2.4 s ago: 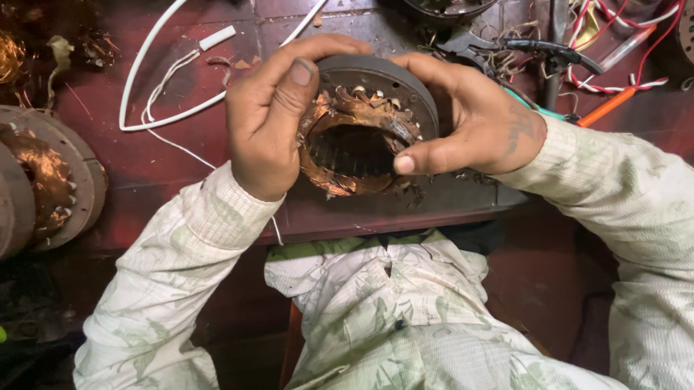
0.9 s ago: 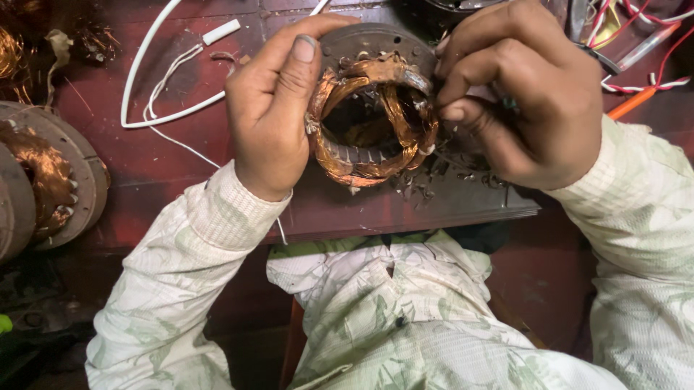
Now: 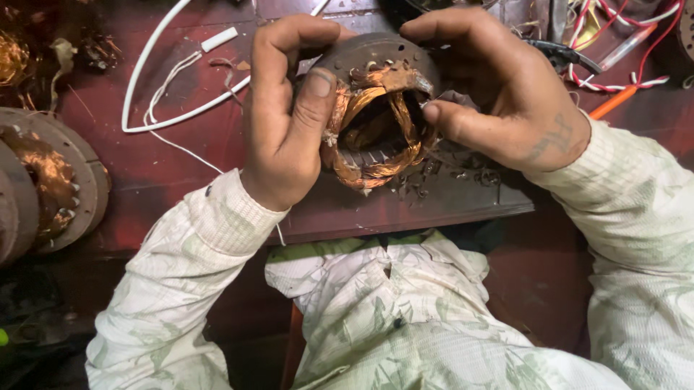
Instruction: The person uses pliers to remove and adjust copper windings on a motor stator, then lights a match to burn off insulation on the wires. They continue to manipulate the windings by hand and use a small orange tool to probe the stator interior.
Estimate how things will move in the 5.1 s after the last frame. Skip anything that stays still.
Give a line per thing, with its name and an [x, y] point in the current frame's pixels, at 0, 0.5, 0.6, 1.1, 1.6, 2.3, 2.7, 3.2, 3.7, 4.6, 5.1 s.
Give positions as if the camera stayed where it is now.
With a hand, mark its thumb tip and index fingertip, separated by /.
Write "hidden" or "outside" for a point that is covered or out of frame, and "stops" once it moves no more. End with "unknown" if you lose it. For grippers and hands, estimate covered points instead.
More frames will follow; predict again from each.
left hand: [325, 75]/[322, 37] [327, 82]/[324, 48] [330, 84]/[326, 49] [333, 86]/[328, 57] [334, 87]/[333, 54] [319, 94]/[330, 60] [309, 129]/[343, 54] [319, 138]/[329, 50] [309, 130]/[326, 51] [355, 171]/[359, 95] [371, 168]/[368, 97]
right hand: [427, 116]/[410, 26] [421, 104]/[425, 53] [415, 98]/[426, 67] [439, 80]/[444, 73] [403, 106]/[400, 85] [436, 69]/[448, 25] [366, 159]/[361, 99] [368, 151]/[356, 120] [360, 127]/[376, 112] [399, 168]/[371, 110] [403, 159]/[368, 101]

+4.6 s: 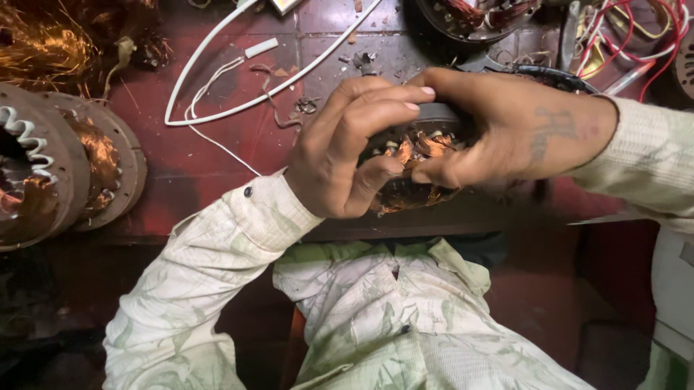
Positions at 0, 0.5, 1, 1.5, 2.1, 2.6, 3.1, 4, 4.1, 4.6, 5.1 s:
left hand: [398, 173]/[406, 106] [413, 171]/[414, 109] [407, 169]/[411, 108] [408, 139]/[403, 116] [433, 163]/[411, 148] [400, 132]/[402, 122] [389, 126]/[410, 93] [422, 144]/[441, 139] [420, 140]/[446, 147] [398, 169]/[403, 165] [434, 188]/[416, 131]
right hand: [429, 177]/[404, 123] [435, 168]/[403, 114] [429, 175]/[413, 108] [431, 182]/[425, 60] [418, 175]/[427, 72] [415, 175]/[424, 75] [414, 173]/[424, 77] [416, 178]/[420, 80] [417, 180]/[421, 81] [417, 179]/[424, 75] [491, 155]/[424, 73]

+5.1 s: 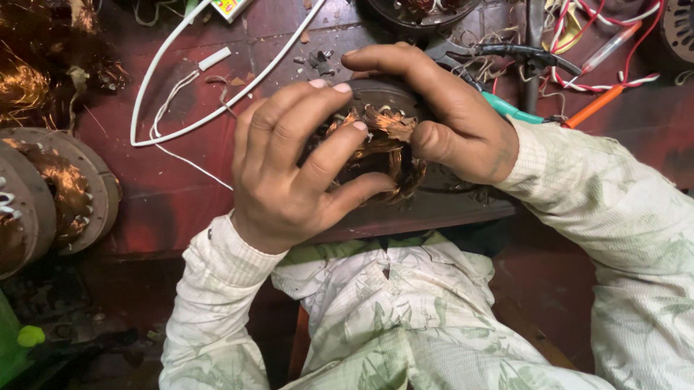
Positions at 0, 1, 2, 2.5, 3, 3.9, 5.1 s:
left hand: [392, 180]/[355, 124] [377, 187]/[355, 131] [363, 122]/[354, 108] [359, 133]/[348, 121] [291, 161]/[316, 109] [350, 162]/[288, 109] [334, 112]/[332, 79]
right hand: [425, 145]/[362, 58] [474, 69]/[357, 53] [433, 106]/[354, 71] [429, 100]/[358, 77] [411, 95]/[357, 71] [413, 68]/[364, 49] [397, 136]/[380, 115]

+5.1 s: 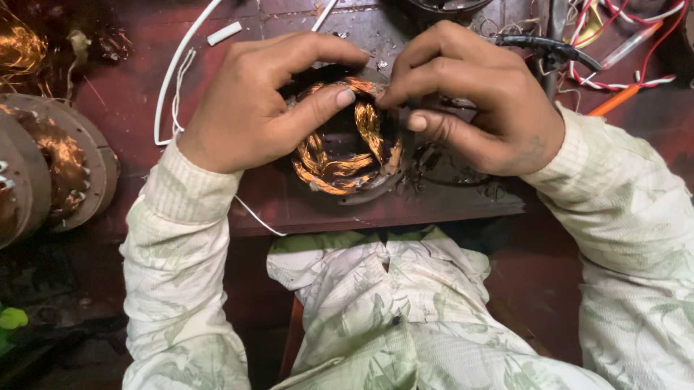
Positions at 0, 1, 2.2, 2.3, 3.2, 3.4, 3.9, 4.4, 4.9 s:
left hand: [349, 95]/[349, 62] [344, 116]/[356, 88] [352, 115]/[346, 103] [351, 107]/[344, 97] [362, 195]/[356, 188] [369, 207]/[369, 206] [356, 203]/[317, 167] [335, 184]/[333, 167] [330, 186]/[337, 176]
right hand: [411, 122]/[395, 100] [476, 40]/[451, 28] [379, 129]/[381, 109] [380, 124]/[387, 107] [420, 62]/[414, 58] [415, 66]/[410, 63] [387, 130]/[384, 95] [373, 211]/[369, 149] [371, 207]/[375, 148]

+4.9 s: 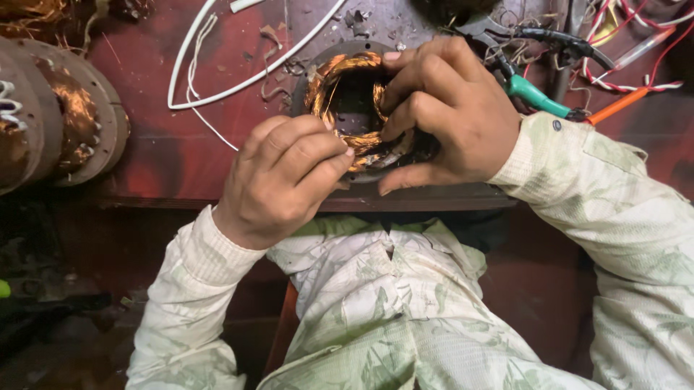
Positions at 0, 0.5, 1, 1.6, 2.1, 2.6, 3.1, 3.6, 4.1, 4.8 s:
left hand: [338, 164]/[347, 153] [340, 173]/[356, 150] [342, 162]/[351, 151] [345, 161]/[350, 152] [360, 168]/[360, 161] [366, 160]/[357, 156] [323, 160]/[311, 162] [341, 39]/[356, 15] [384, 29]/[401, 12] [308, 46]/[368, 5]
right hand: [379, 189]/[391, 125] [390, 187]/[364, 123] [378, 177]/[395, 121] [381, 178]/[400, 119] [380, 175]/[393, 116] [379, 180]/[388, 124] [401, 187]/[399, 134] [418, 147]/[394, 128] [400, 133]/[407, 133] [413, 152]/[408, 146]

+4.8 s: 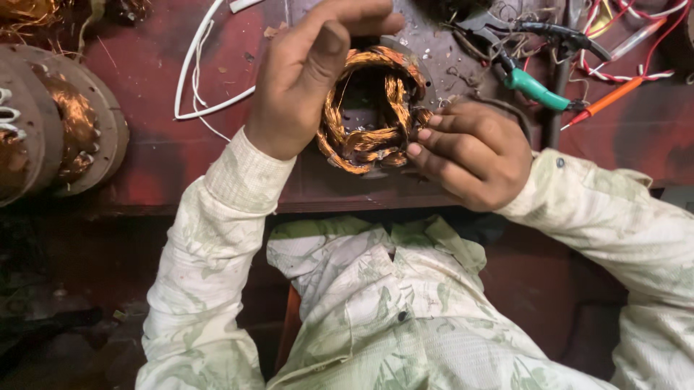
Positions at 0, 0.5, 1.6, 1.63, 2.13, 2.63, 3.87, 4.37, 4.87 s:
left hand: [330, 40]/[382, 2] [332, 86]/[306, 45] [374, 175]/[368, 156] [373, 174]/[370, 157] [369, 172]/[360, 166] [396, 198]/[313, 107] outside unknown
right hand: [418, 150]/[414, 143] [463, 129]/[446, 106] [482, 75]/[485, 63] [489, 70]/[490, 60] [491, 66]/[482, 58] [457, 75]/[459, 41] [482, 34]/[479, 21] [480, 25]/[476, 7] [481, 19]/outside

